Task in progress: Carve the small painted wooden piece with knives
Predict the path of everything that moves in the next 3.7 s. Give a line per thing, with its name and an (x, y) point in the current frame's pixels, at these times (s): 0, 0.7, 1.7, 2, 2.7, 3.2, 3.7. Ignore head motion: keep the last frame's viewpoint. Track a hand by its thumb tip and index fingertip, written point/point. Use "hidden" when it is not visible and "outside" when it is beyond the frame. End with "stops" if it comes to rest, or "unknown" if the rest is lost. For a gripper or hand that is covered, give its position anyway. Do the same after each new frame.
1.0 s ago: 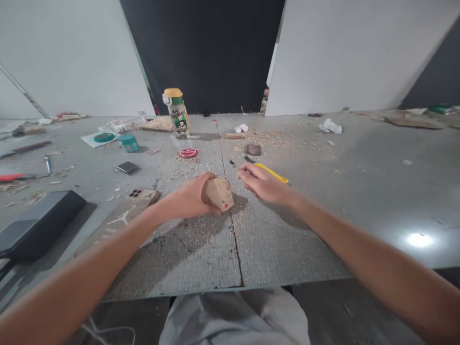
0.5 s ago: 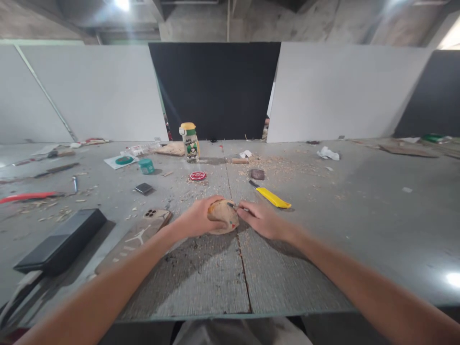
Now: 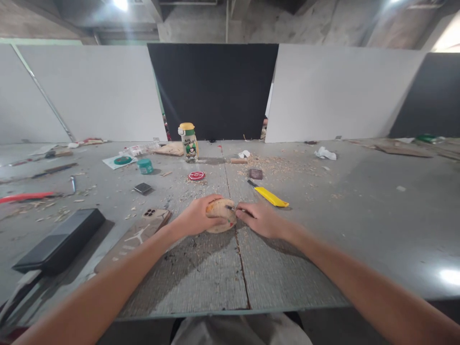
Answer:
small painted wooden piece: (221, 215) (220, 216) (222, 210) (230, 221) (219, 208) (220, 212) (220, 215)
wooden-handled carving knife: (239, 210) (239, 210) (235, 203) (252, 186) (244, 203) (244, 207) (241, 209)
left hand: (225, 221)/(225, 202) (226, 224)/(224, 204) (228, 217)/(227, 202) (234, 227)/(231, 218) (225, 212)/(227, 203) (225, 215)/(228, 207) (227, 218)/(229, 210)
right hand: (236, 212)/(238, 221) (237, 213)/(234, 216) (236, 207)/(232, 198) (249, 190)/(245, 189) (242, 205)/(230, 200) (241, 208)/(231, 205) (238, 210)/(232, 213)

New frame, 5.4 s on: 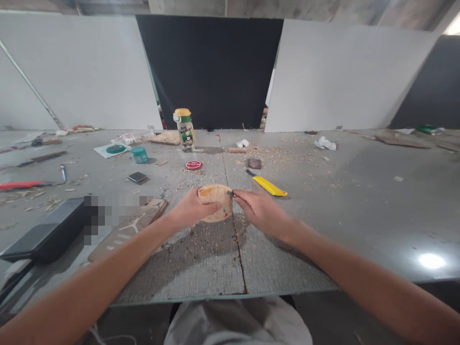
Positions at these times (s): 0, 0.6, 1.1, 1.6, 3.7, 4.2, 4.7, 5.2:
small painted wooden piece: hidden (217, 204) (218, 203) (216, 201) (256, 222) stops
wooden-handled carving knife: (238, 196) (236, 197) (235, 196) (234, 193) (269, 245) (271, 251) (264, 196) (262, 176)
right hand: (236, 198)/(229, 198) (236, 199)/(230, 199) (237, 199)/(231, 202) (234, 196)/(231, 201) (208, 268)/(203, 255) (209, 276)/(200, 270) unknown

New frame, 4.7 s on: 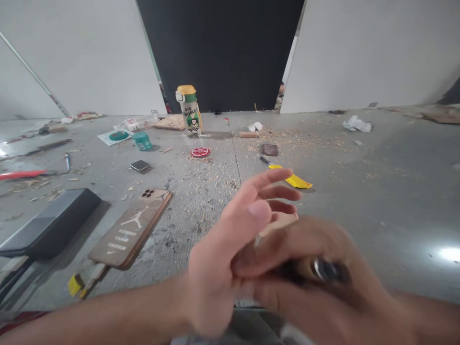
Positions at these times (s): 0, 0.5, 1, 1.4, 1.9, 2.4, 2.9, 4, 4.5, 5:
small painted wooden piece: (280, 222) (280, 222) (268, 222) (246, 222) (238, 221) stops
wooden-handled carving knife: (292, 192) (283, 164) (273, 171) (278, 200) (271, 201) (274, 198) (274, 202) (275, 203) (275, 207) (275, 208)

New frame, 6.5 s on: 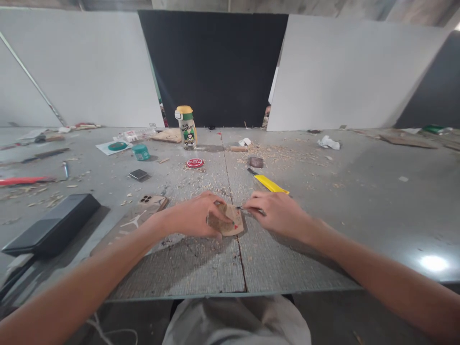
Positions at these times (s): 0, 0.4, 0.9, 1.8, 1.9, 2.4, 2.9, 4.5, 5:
small painted wooden piece: (226, 220) (226, 221) (226, 222) (223, 221) (225, 215) (214, 194) (215, 194) (204, 197) (204, 203)
wooden-handled carving knife: (253, 210) (250, 211) (247, 210) (255, 190) (253, 190) (244, 181) (251, 180) (244, 184) (244, 184)
yellow utility knife: (270, 184) (270, 184) (270, 184) (270, 184) (270, 184) (270, 184) (270, 184) (245, 195) (248, 199)
left hand: (220, 241)/(232, 228) (220, 241)/(232, 229) (220, 241)/(231, 228) (222, 237)/(232, 211) (224, 227)/(229, 197) (213, 198)/(214, 194) (214, 203)/(209, 193) (204, 183)/(207, 189) (207, 197)/(206, 198)
right hand: (252, 209)/(246, 213) (251, 209)/(246, 214) (247, 209)/(243, 214) (250, 191)/(246, 188) (247, 194)/(244, 188) (241, 177)/(240, 181) (246, 185)/(243, 173) (243, 201)/(249, 203) (245, 207)/(250, 203)

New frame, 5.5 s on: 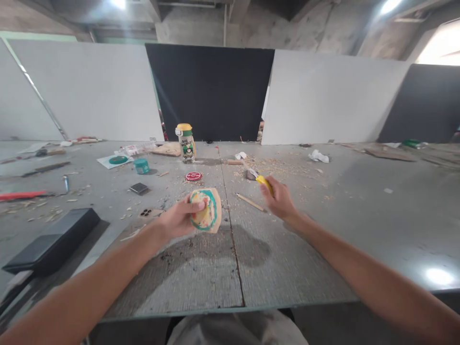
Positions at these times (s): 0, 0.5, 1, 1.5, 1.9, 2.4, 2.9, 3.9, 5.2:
small painted wooden piece: (206, 210) (226, 195) (215, 201) (216, 198) (215, 199) (214, 196) (214, 194) (211, 196) (229, 196)
yellow utility knife: (264, 183) (244, 178) (235, 201) (234, 205) (237, 208) (237, 203) (235, 199) (239, 200) (246, 200)
left hand: (205, 206)/(209, 204) (238, 214)/(228, 180) (228, 216)/(222, 194) (232, 214)/(224, 195) (229, 212)/(223, 195) (230, 206)/(219, 195) (232, 203)/(219, 193) (226, 204)/(219, 195) (247, 202)/(236, 193)
right hand: (257, 186)/(262, 191) (224, 191)/(233, 196) (231, 202)/(234, 208) (229, 208)/(230, 210) (230, 212)/(232, 214) (231, 207)/(231, 208) (232, 202)/(231, 202) (233, 204)/(235, 201) (243, 206)/(245, 206)

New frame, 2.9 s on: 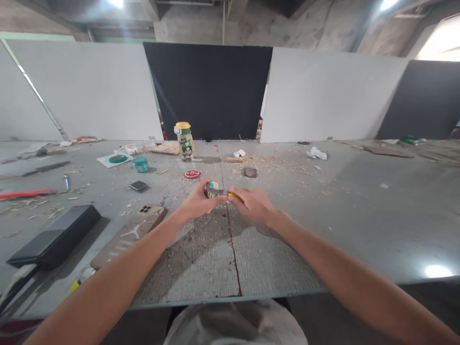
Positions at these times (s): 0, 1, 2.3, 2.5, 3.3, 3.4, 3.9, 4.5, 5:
small painted wooden piece: (212, 190) (209, 192) (226, 191) (240, 184) (243, 194) (241, 191) (232, 188) (224, 191) (221, 191)
yellow utility knife: (232, 195) (237, 195) (243, 196) (259, 191) (260, 202) (260, 199) (253, 198) (256, 195) (254, 200)
left hand: (230, 198)/(217, 189) (224, 200)/(217, 190) (244, 197)/(234, 189) (260, 192)/(246, 184) (260, 204)/(249, 190) (258, 201)/(247, 190) (245, 196)/(239, 185) (233, 197)/(231, 182) (229, 198)/(228, 181)
right hand: (229, 197)/(229, 198) (231, 200)/(233, 197) (240, 201)/(242, 202) (253, 197)/(256, 199) (257, 205)/(257, 205) (256, 204)/(256, 202) (254, 204)/(250, 195) (260, 200)/(252, 192) (259, 205)/(248, 196)

